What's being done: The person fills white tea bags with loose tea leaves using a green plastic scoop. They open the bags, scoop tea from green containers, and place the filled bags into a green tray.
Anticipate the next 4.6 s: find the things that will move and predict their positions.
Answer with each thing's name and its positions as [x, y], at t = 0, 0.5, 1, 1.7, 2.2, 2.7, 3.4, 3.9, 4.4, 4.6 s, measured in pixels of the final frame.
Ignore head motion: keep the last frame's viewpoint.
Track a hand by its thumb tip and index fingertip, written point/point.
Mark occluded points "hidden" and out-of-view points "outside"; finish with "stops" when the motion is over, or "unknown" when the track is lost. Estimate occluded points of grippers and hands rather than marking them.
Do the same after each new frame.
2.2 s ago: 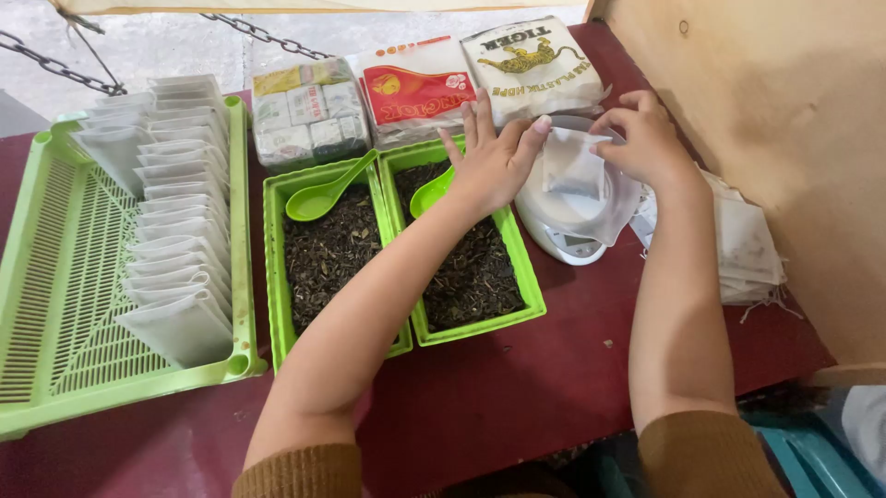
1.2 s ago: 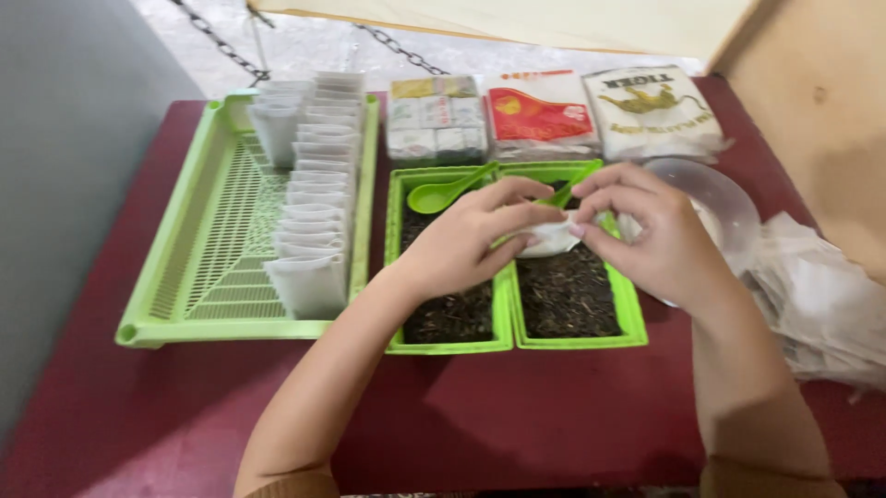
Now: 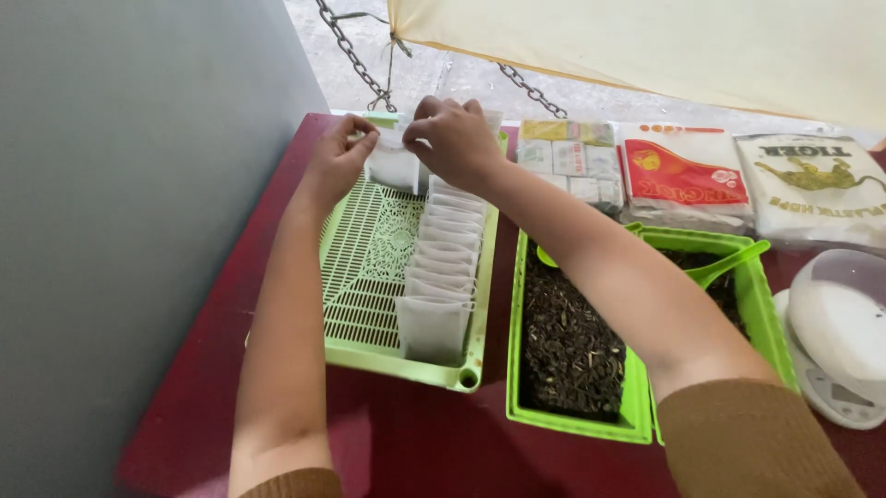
filled white tea bag: [395, 162] [410, 172] stops
white drawstring tea bag: hidden hidden hidden hidden hidden outside outside outside [719, 297] [663, 310]
left hand: [377, 140]/[380, 137] [389, 163]/[385, 135] [400, 184]/[388, 145] [403, 154]/[391, 112] [801, 320]/[853, 274] outside outside outside [716, 296]/[711, 288] [670, 307]/[654, 302]
right hand: [410, 146]/[410, 145] [424, 159]/[421, 155] [423, 154]/[422, 149] [543, 161]/[536, 154] outside outside outside outside [784, 263]/[740, 240] [722, 315]/[714, 275]

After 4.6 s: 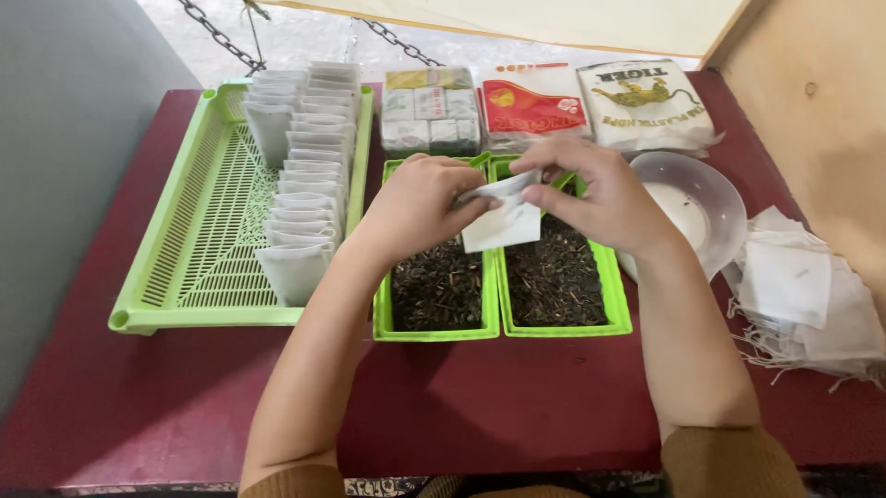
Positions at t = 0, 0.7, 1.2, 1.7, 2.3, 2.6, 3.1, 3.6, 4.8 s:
white drawstring tea bag: [501, 214] [481, 229] [485, 227] [480, 243] [486, 255] [493, 245] [481, 254] [484, 253] [490, 247]
left hand: [490, 204]/[480, 203] [470, 217]/[484, 200] [467, 208]/[482, 202] [461, 208]/[468, 214] [473, 223]/[483, 217] [475, 233]/[472, 228] [468, 233]/[460, 231] [468, 231]/[466, 229] [478, 230]/[476, 228]
right hand: [520, 198]/[512, 166] [505, 207]/[494, 200] [517, 203]/[509, 207] [517, 210]/[508, 216] [514, 221]/[513, 220] [518, 224]/[516, 223] [514, 245]/[509, 238] [511, 241]/[518, 237] [516, 232]/[511, 229]

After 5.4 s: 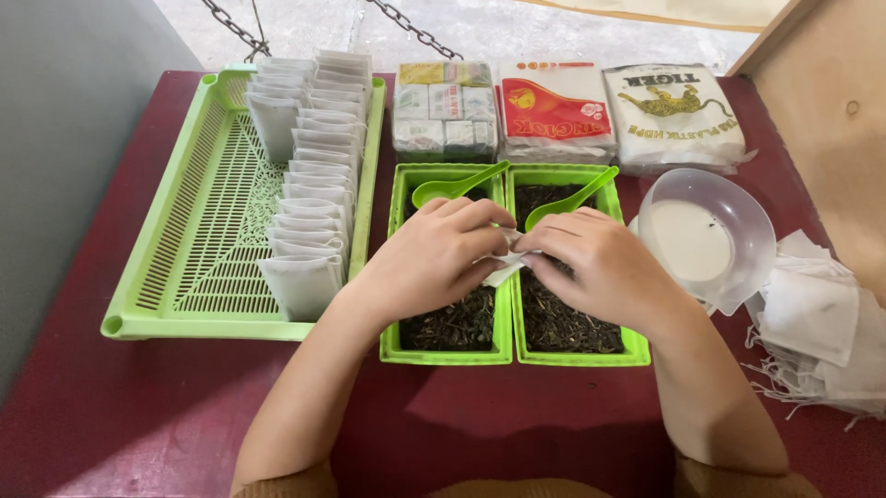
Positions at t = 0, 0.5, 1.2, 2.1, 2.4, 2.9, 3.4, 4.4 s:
white drawstring tea bag: [504, 260] [504, 261] [508, 251] [501, 240] [505, 240] [509, 254] [503, 227] [523, 198]
left hand: [499, 264]/[495, 257] [506, 259]/[502, 255] [496, 249]/[494, 244] [503, 260]/[495, 241] [495, 241]/[487, 242] [499, 241]/[485, 240] [508, 279]/[506, 159] [468, 215]/[456, 147]
right hand: [529, 256]/[529, 257] [524, 259]/[521, 251] [534, 246]/[532, 247] [531, 251]/[528, 246] [534, 250]/[533, 253] [537, 255]/[535, 253] [530, 243]/[533, 240] [580, 208]/[586, 203]

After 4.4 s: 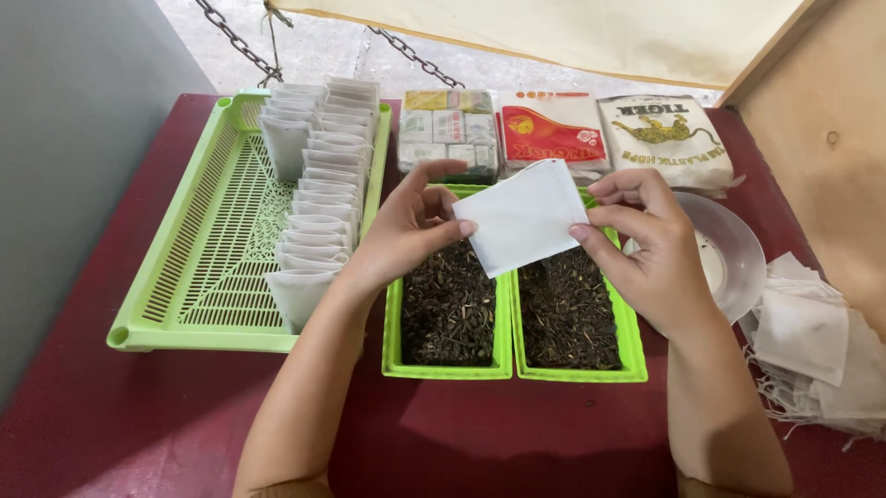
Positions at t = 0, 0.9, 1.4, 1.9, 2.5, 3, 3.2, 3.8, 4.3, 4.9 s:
white drawstring tea bag: [522, 217] [508, 256] [513, 275] [506, 256] [500, 251] stops
green plastic scoop: [574, 214] [574, 214] [574, 214] [574, 214] [557, 243] [557, 209] [545, 214] [552, 225] [553, 233] [556, 233]
left hand: [470, 233]/[459, 169] [519, 293]/[521, 190] [519, 306]/[540, 215] [520, 288]/[524, 198] [518, 283]/[514, 194] [520, 280]/[515, 194] stops
right hand: [576, 226]/[581, 222] [520, 262]/[514, 259] [529, 281]/[517, 257] [587, 231]/[578, 209] [573, 225]/[569, 197] [562, 217]/[559, 209] [548, 228]/[540, 220] [563, 216]/[557, 220] [564, 210]/[555, 219] [570, 208]/[558, 220]

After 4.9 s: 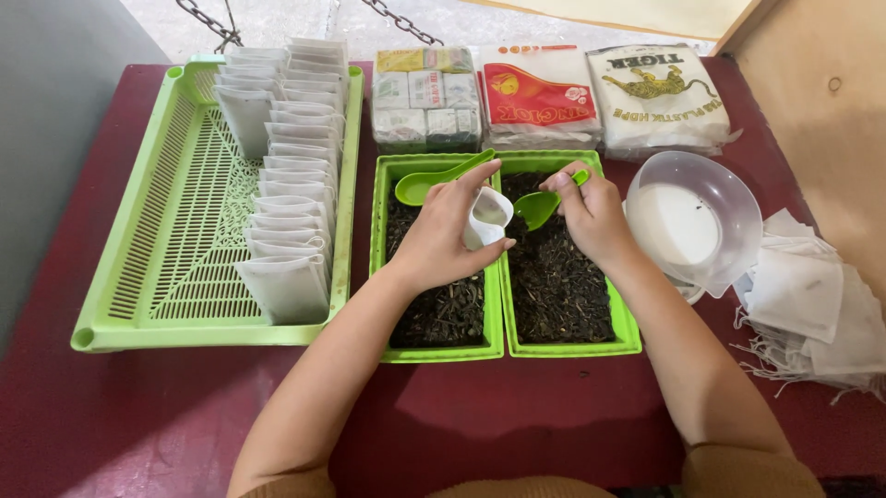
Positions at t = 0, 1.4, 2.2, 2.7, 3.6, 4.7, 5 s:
green plastic scoop: [547, 202] hidden [546, 211] [564, 209] [584, 181] hidden hidden
right hand: [560, 172]/[548, 185] [558, 230]/[540, 218] [548, 189]/[544, 195] [581, 164]/[566, 183] [635, 145]/[606, 159] [579, 198]/[562, 194] [579, 200]/[559, 193]

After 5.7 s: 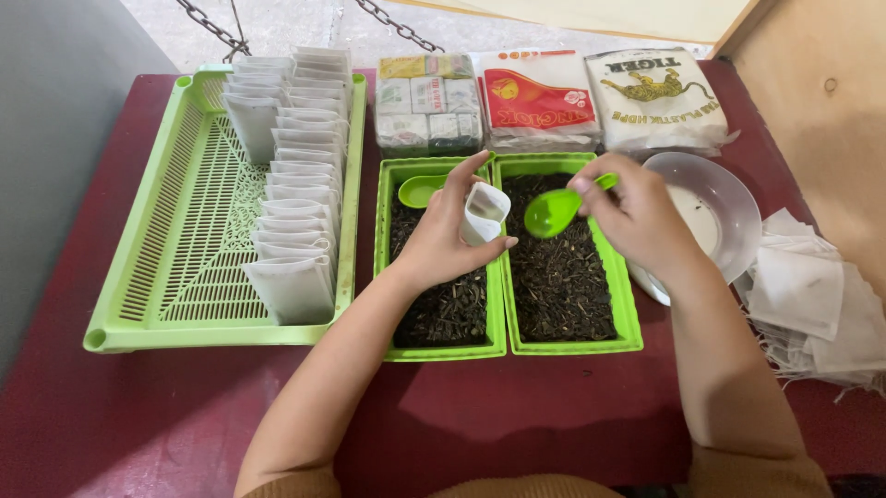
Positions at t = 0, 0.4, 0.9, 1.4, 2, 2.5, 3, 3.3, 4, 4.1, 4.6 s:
green plastic scoop: [563, 205] [551, 241] [563, 228] [588, 183] [549, 183] [543, 184] [578, 188] [560, 287] [547, 199] [544, 195] [585, 239]
right hand: [583, 190]/[576, 193] [558, 220]/[554, 229] [575, 186]/[569, 202] [637, 146]/[620, 161] [589, 186]/[575, 181] [583, 196]/[566, 191] [612, 169]/[599, 174] [565, 263]/[556, 271] [559, 197]/[554, 194] [557, 201]/[549, 195] [589, 222]/[588, 228]

